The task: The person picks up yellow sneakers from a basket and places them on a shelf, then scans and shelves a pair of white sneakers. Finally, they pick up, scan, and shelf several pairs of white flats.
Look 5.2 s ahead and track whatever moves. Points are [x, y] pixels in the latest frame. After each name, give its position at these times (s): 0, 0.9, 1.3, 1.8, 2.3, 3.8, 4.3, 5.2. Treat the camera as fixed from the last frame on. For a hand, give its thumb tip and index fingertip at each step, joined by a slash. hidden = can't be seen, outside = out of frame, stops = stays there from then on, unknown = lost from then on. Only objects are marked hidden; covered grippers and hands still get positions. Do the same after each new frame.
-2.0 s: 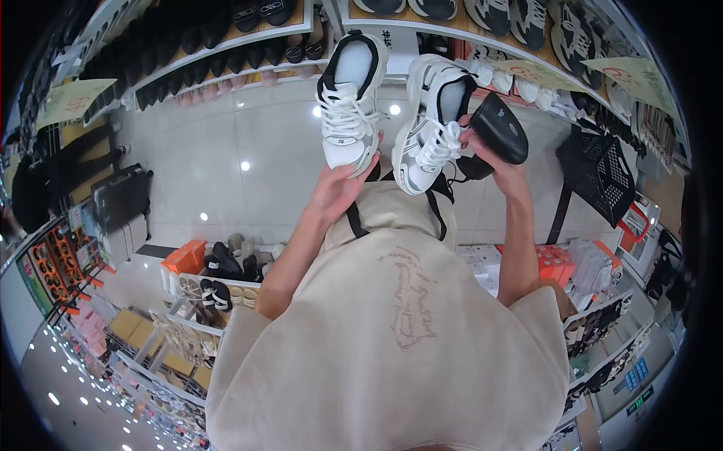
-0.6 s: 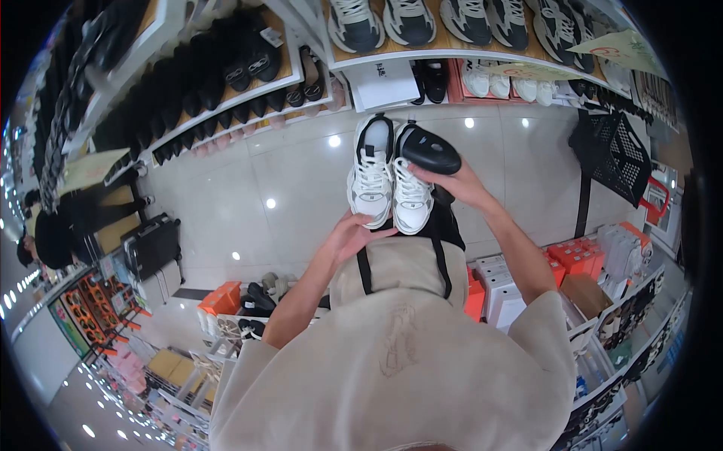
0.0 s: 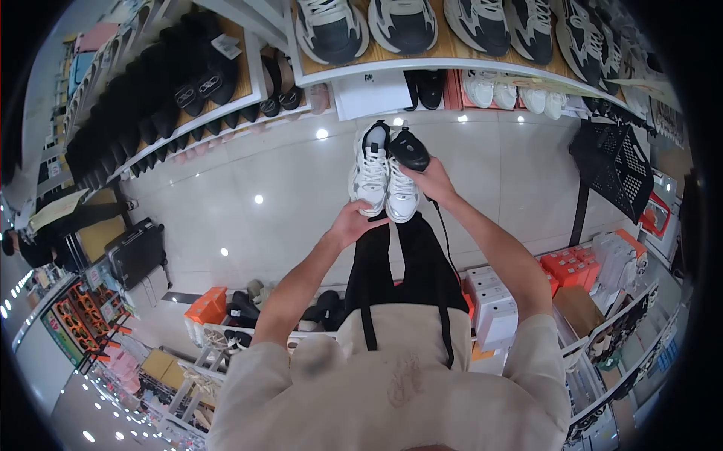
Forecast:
white and black sneaker: [371, 169] [359, 115] [359, 116] [358, 102] [357, 97] [355, 92] [357, 92] [415, 267]
white and black sneaker: [402, 184] [386, 110] [388, 112] [386, 97] [388, 91] stops
black barcode scanner: [409, 151] [409, 116] [414, 151] [413, 123] [409, 119] [424, 202] [427, 231] [457, 292]
left hand: [368, 204]/[378, 191] [365, 144]/[369, 135] [365, 143]/[368, 138] [357, 124]/[363, 122] [363, 123]/[359, 123] [385, 214]/[390, 213] [361, 106]/[362, 113] [395, 294]/[396, 279]
right hand: [401, 168]/[404, 161] [397, 129]/[401, 120] [406, 143]/[404, 143] [406, 118]/[402, 118] [399, 116]/[400, 117] [420, 214]/[422, 201] [421, 246]/[421, 221] [442, 296]/[445, 273]

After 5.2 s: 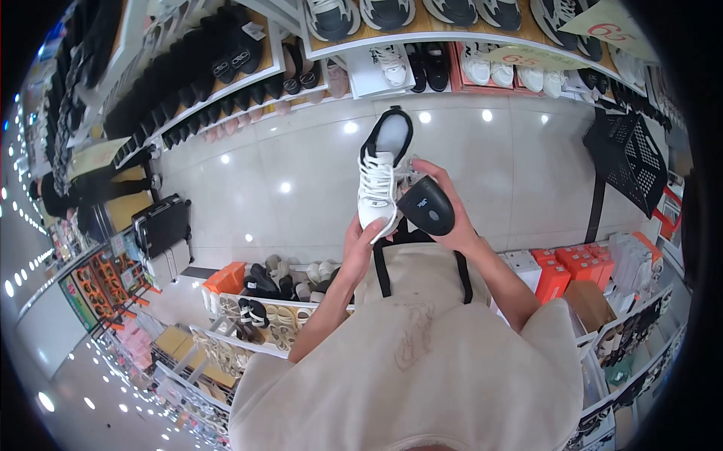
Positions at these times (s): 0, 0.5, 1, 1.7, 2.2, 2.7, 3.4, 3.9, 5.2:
white and black sneaker: [382, 173] [386, 177] [386, 200] [391, 213] [393, 222] [392, 218] [400, 203] [449, 210] [484, 288]
black barcode scanner: [427, 206] [447, 177] [492, 155] [498, 116] [503, 131] [512, 150] [539, 138] [522, 120] [500, 159]
left hand: [378, 219]/[383, 211] [385, 221]/[369, 201] [362, 225]/[355, 208] [345, 238]/[342, 211] [338, 241]/[345, 212] [343, 233]/[345, 208] [330, 233]/[344, 193] [380, 249]/[416, 229] [459, 266]/[449, 253]
right hand: [415, 212]/[412, 184] [408, 189]/[415, 177] [462, 177]/[463, 160] [475, 144]/[478, 119] [476, 157]/[482, 132] [481, 186]/[475, 151] [520, 148]/[513, 110] [521, 154]/[484, 111] [501, 174]/[457, 157]

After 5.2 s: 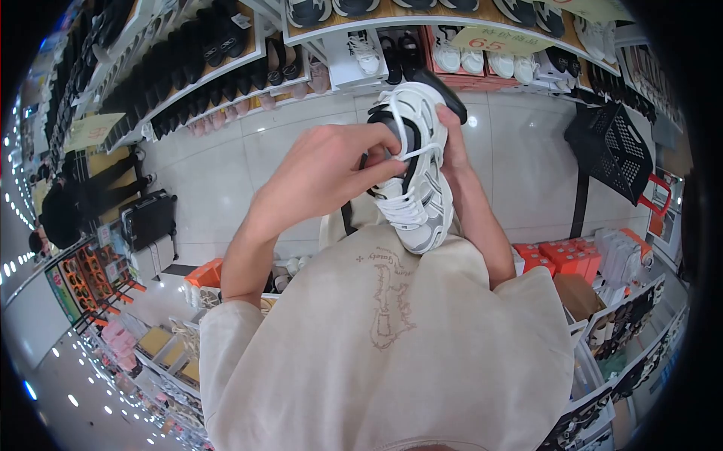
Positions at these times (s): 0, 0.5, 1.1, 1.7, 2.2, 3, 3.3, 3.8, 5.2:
white and black sneaker: [413, 167] [413, 173] [407, 172] [403, 169] [402, 168] [397, 178] [399, 185] [378, 177] [380, 168]
black barcode scanner: [442, 95] [437, 100] [433, 98] [433, 99] [430, 90] [427, 97] [426, 100] [417, 96] [424, 90]
left hand: [396, 168]/[385, 158] [401, 174]/[384, 173] [380, 158]/[375, 150] [385, 146]/[372, 136] [382, 132]/[384, 95] [375, 147]/[380, 106] [375, 178]/[381, 166] [329, 150]/[324, 146] [313, 151]/[317, 138]
right hand: [441, 104]/[403, 101] [430, 111]/[399, 106] [420, 110]/[398, 105] [421, 105]/[399, 104] [416, 102]/[402, 96] [414, 107]/[395, 102] [412, 111]/[395, 105] [403, 106]/[382, 102] [418, 95]/[385, 95]

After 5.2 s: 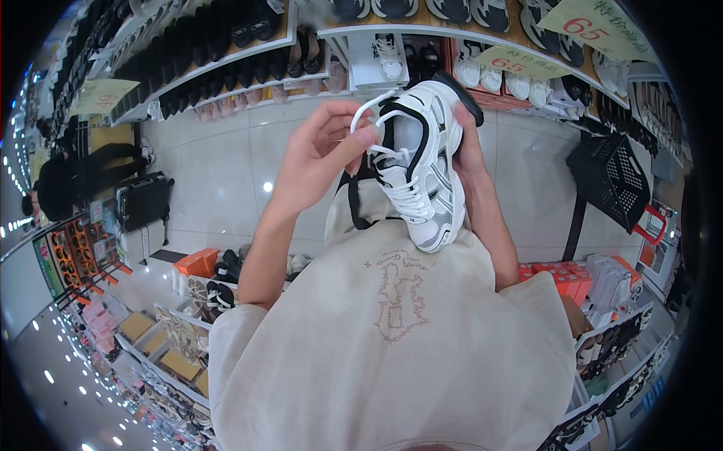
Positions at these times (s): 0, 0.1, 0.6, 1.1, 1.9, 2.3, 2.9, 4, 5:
white and black sneaker: [419, 165] [419, 165] [431, 167] [437, 168] [436, 172] [433, 176] [437, 175] [451, 126] [359, 63]
black barcode scanner: [462, 98] [462, 98] [468, 99] [476, 102] [479, 108] [472, 110] [481, 111] [505, 77] [385, 129]
left hand: [368, 134]/[369, 123] [379, 137]/[378, 123] [405, 167]/[422, 150] [414, 156]/[416, 150] [422, 161]/[424, 148] [413, 178]/[431, 169] [418, 151]/[419, 130] [432, 195]/[450, 179] [364, 77]/[361, 81]
right hand: [458, 102]/[422, 98] [456, 101]/[420, 98] [462, 106]/[427, 103] [474, 108]/[436, 101] [474, 111]/[442, 104] [465, 112]/[433, 108] [472, 114]/[442, 109] [503, 69]/[462, 59] [371, 138]/[370, 140]

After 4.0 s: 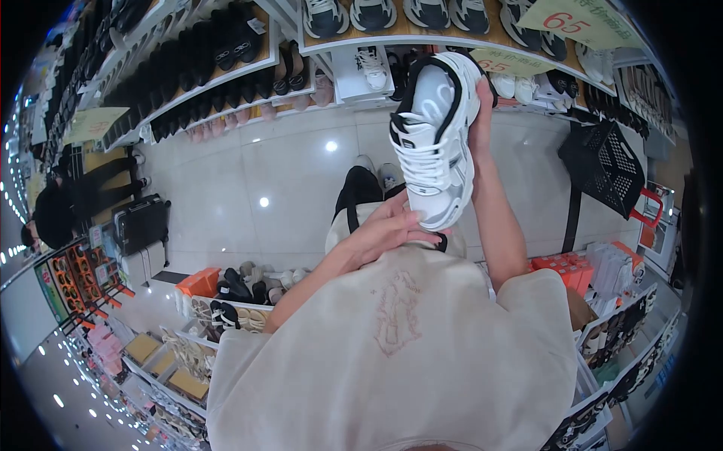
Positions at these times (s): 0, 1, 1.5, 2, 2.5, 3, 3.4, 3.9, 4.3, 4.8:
white and black sneaker: [435, 141] [343, 76] stops
black barcode scanner: [487, 86] [372, 143] [370, 148] [376, 149] [395, 142] [433, 144] [521, 188] [586, 238] [607, 214] [644, 173]
left hand: [419, 213]/[437, 193] [349, 91]/[347, 94] [356, 96]/[355, 97] [355, 104]/[357, 106] [325, 184]/[327, 190] [330, 149]/[330, 157] [431, 164]/[426, 170] [545, 203]/[539, 207] [585, 181]/[580, 184] [628, 141]/[623, 141]
right hand: [484, 78]/[443, 70] [360, 154]/[359, 155] [357, 159]/[360, 162] [360, 159]/[363, 164] [374, 153]/[381, 159] [410, 151]/[411, 158] [505, 193]/[501, 194] [577, 235]/[574, 235] [600, 210]/[598, 209] [639, 167]/[636, 167]

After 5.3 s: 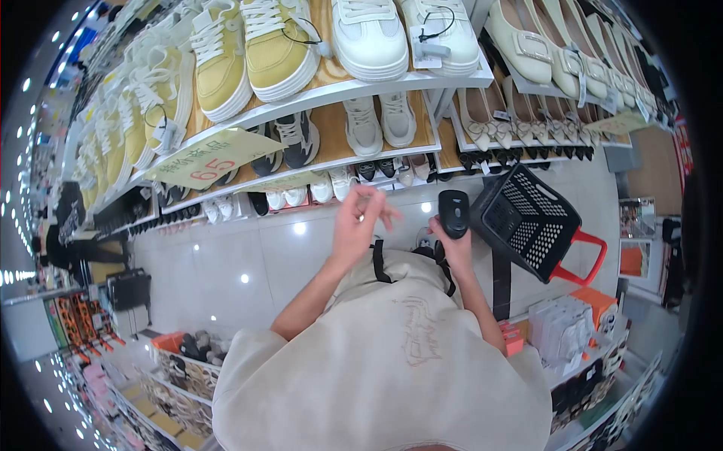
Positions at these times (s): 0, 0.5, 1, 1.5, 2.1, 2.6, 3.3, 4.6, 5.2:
black barcode scanner: [454, 213] [485, 194] [491, 188] [513, 170] [497, 177] [463, 221] [446, 223] [452, 195] [473, 202]
white platform sneaker: [368, 36] [373, 41] [372, 50] [440, 217] [419, 210] [403, 212] [405, 206] [379, 214] [374, 222]
left hand: [382, 201]/[380, 192] outside [444, 29]/outside [442, 218]/[421, 192] [406, 242]/[376, 174] [375, 225]/[360, 166] [374, 190]/[386, 175] [326, 174]/[351, 179] [307, 176]/[325, 181]
right hand: [432, 224]/[435, 220] [469, 203]/[468, 203] [478, 201]/[475, 201] [493, 179]/[489, 174] [472, 197]/[462, 145] [418, 231]/[433, 167] [403, 238]/[423, 179] [435, 199]/[431, 189] [467, 219]/[454, 201]

